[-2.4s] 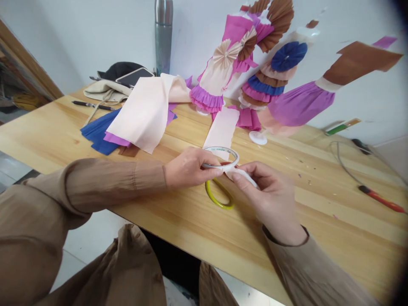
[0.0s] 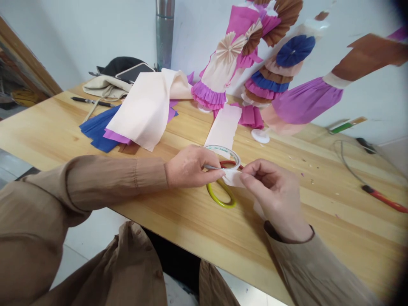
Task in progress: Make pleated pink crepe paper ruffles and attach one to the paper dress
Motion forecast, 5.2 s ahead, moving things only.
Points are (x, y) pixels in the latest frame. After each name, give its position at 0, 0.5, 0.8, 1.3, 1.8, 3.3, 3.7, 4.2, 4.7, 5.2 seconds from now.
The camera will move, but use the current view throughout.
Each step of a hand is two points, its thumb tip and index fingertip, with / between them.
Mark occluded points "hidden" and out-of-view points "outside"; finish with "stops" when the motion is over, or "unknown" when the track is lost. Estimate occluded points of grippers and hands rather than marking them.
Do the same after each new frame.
white double-sided tape roll: (222, 158) (220, 158) (220, 158) (219, 155) (220, 156) (225, 153) (228, 152) (221, 155) (224, 155) (225, 154)
left hand: (225, 172)/(206, 179) (223, 170)/(205, 178) (224, 171)/(207, 179) (220, 168)/(204, 178) (223, 170)/(203, 178) (231, 180)/(221, 182) (224, 178)/(216, 180) (225, 183)/(223, 181) (233, 176)/(219, 180) (226, 157)/(215, 178)
right hand: (237, 174)/(242, 183) (233, 175)/(234, 180) (232, 178)/(233, 183) (229, 176)/(235, 181) (229, 176)/(230, 181) (233, 168)/(236, 171) (235, 167)/(240, 171) (231, 170)/(235, 175) (231, 170)/(237, 172) (231, 169)/(237, 171)

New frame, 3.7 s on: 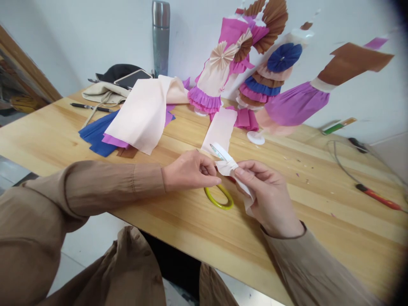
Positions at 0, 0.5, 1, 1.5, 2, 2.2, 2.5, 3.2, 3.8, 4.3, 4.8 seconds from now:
white double-sided tape roll: (224, 155) (217, 158) (220, 157) (221, 156) (217, 164) stops
pleated pale pink crepe paper strip: (239, 180) (233, 182) (234, 183) (233, 181) (227, 178) (226, 179) (229, 176) (232, 176) (230, 179) (232, 177) (226, 176)
left hand: (220, 180)/(212, 182) (221, 185)/(219, 183) (229, 177)/(216, 182) (222, 160)/(212, 180) (219, 177)/(209, 181) (212, 178)/(204, 184) (211, 171)/(204, 179) (213, 171)/(205, 180) (213, 172)/(204, 181) (215, 173)/(205, 181) (219, 177)/(201, 179)
right hand: (230, 169)/(236, 172) (226, 172)/(231, 176) (227, 171)/(233, 174) (227, 171)/(233, 173) (221, 177)/(220, 178) (221, 178)/(218, 173) (222, 174)/(226, 164) (225, 174)/(227, 179) (226, 176)/(224, 182) (225, 174)/(227, 180) (219, 176)/(232, 185)

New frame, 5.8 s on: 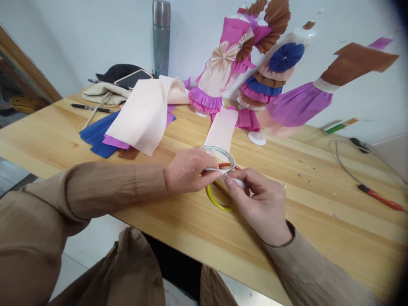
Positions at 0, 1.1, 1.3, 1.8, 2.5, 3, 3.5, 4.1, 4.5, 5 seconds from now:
white double-sided tape roll: (217, 158) (224, 163) (220, 160) (219, 161) (220, 160) (226, 153) (219, 157) (228, 151) (227, 152) (222, 167)
pleated pale pink crepe paper strip: (232, 178) (233, 182) (232, 180) (233, 180) (234, 178) (234, 174) (227, 176) (229, 171) (229, 171) (230, 182)
left hand: (222, 172)/(211, 177) (224, 175)/(215, 181) (221, 172)/(213, 178) (223, 172)/(211, 179) (224, 174)/(212, 181) (233, 176)/(230, 142) (230, 182)/(222, 180) (234, 175)/(217, 181) (220, 150)/(203, 162) (227, 181)/(208, 184)
right hand: (228, 178)/(226, 184) (234, 174)/(242, 188) (235, 174)/(242, 186) (228, 178)/(229, 185) (227, 175)/(235, 183) (233, 171)/(236, 173) (229, 173)/(232, 175) (232, 170)/(235, 172) (231, 170)/(235, 171) (225, 178)/(222, 169)

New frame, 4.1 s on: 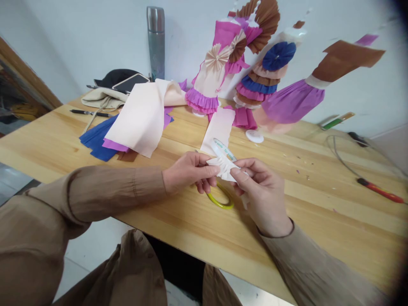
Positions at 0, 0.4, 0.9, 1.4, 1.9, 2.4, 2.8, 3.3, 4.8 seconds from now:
white double-sided tape roll: (224, 150) (223, 151) (219, 166) (213, 152) (214, 154) (213, 155) (214, 155) (213, 152) (216, 157)
pleated pale pink crepe paper strip: (226, 169) (226, 170) (227, 180) (226, 163) (230, 167) (229, 166) (229, 166) (228, 164) (234, 180)
left hand: (230, 173)/(215, 180) (216, 149)/(200, 162) (224, 179)/(206, 183) (217, 158)/(209, 172) (221, 163)/(202, 176) (221, 162)/(202, 173) (221, 163)/(205, 176) (219, 160)/(208, 173) (225, 174)/(211, 176)
right hand: (229, 168)/(232, 170) (228, 168)/(233, 170) (222, 177)/(220, 168) (249, 171)/(252, 147) (225, 171)/(229, 182) (221, 176)/(225, 185) (223, 173)/(225, 187) (254, 176)/(251, 194) (226, 177)/(228, 184)

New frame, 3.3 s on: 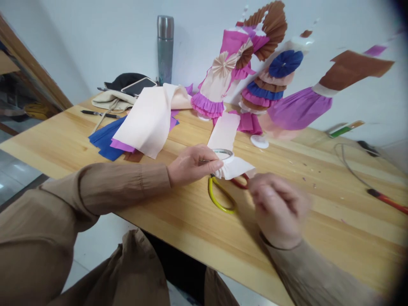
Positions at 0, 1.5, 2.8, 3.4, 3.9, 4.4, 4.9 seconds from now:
white double-sided tape roll: (219, 156) (221, 160) (219, 160) (220, 160) (223, 162) (219, 170) (221, 166)
pleated pale pink crepe paper strip: (233, 167) (239, 184) (237, 183) (237, 183) (236, 182) (223, 184) (227, 179)
left hand: (225, 163)/(212, 176) (230, 177)/(215, 179) (229, 175)/(215, 181) (226, 174)/(214, 180) (227, 180)/(214, 183) (221, 194)/(216, 187) (222, 178)/(212, 184)
right hand: (259, 180)/(256, 198) (231, 180)/(232, 187) (233, 178)/(233, 186) (230, 178)/(234, 183) (225, 178)/(242, 175) (223, 185)/(228, 184) (225, 180)/(225, 175)

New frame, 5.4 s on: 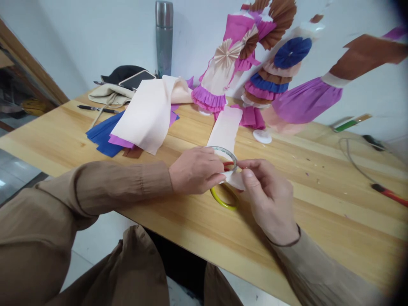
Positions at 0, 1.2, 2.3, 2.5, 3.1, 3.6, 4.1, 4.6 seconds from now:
white double-sided tape roll: (220, 161) (219, 154) (220, 160) (220, 160) (222, 161) (233, 155) (225, 150) (234, 147)
pleated pale pink crepe paper strip: (235, 179) (236, 176) (236, 179) (236, 181) (237, 179) (233, 176) (236, 172) (237, 167)
left hand: (224, 174)/(212, 177) (224, 170)/(212, 172) (222, 171)/(212, 177) (223, 172)/(212, 177) (224, 175)/(215, 178) (232, 176)/(230, 157) (239, 186)/(224, 183) (240, 190)/(216, 190)
right hand: (240, 169)/(237, 168) (231, 174)/(235, 181) (233, 177)/(233, 183) (231, 178)/(230, 185) (230, 175)/(237, 180) (230, 175)/(232, 176) (238, 168)/(241, 172) (239, 165)/(244, 167)

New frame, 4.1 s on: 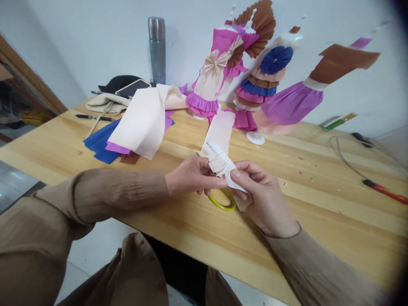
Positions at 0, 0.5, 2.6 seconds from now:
white double-sided tape roll: (217, 153) (226, 151) (217, 161)
left hand: (232, 188)/(218, 185) (233, 192)/(211, 193) (218, 177)/(213, 178)
right hand: (230, 170)/(234, 174) (231, 167)/(236, 169) (221, 177)/(220, 178)

